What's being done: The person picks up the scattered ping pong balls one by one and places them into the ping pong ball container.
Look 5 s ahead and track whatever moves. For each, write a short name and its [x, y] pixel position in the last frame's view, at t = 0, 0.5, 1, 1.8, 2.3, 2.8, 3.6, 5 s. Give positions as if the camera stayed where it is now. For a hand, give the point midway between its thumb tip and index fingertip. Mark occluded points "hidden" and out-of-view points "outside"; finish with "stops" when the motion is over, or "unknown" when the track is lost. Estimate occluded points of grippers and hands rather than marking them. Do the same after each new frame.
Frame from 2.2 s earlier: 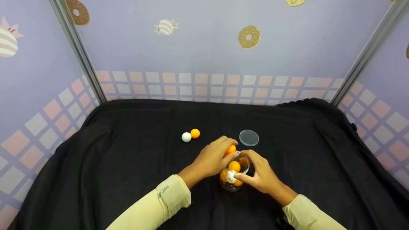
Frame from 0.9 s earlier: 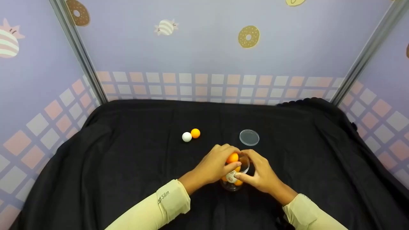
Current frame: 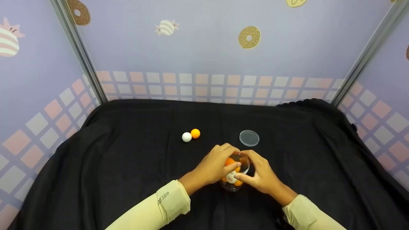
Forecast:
white ping pong ball: [187, 137] [187, 137] [187, 137] [188, 138] [188, 138] [188, 139] [215, 139] [238, 159]
left hand: [238, 157] [239, 155] [231, 142] [196, 129] [188, 135] [188, 136] [216, 137] [241, 157]

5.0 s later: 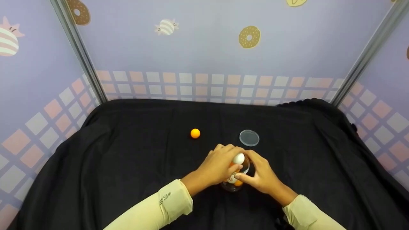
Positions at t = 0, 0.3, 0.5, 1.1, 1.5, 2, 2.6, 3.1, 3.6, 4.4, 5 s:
white ping pong ball: [238, 158] [238, 158] [239, 158] [242, 166] stops
orange ping pong ball: [195, 134] [195, 134] [195, 134] [195, 134] [195, 134] [195, 134] [195, 128] [193, 129] [192, 133] [199, 136] [225, 140]
left hand: [241, 157] [241, 157] [241, 156] [241, 156] [238, 150] [217, 132] [198, 131] [195, 129] [192, 130] [200, 134] [228, 139]

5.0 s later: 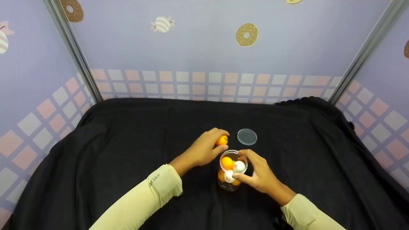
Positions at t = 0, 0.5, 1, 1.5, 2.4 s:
orange ping pong ball: [222, 140] [233, 155] [233, 161] stops
left hand: [226, 138] [236, 155] [237, 159] stops

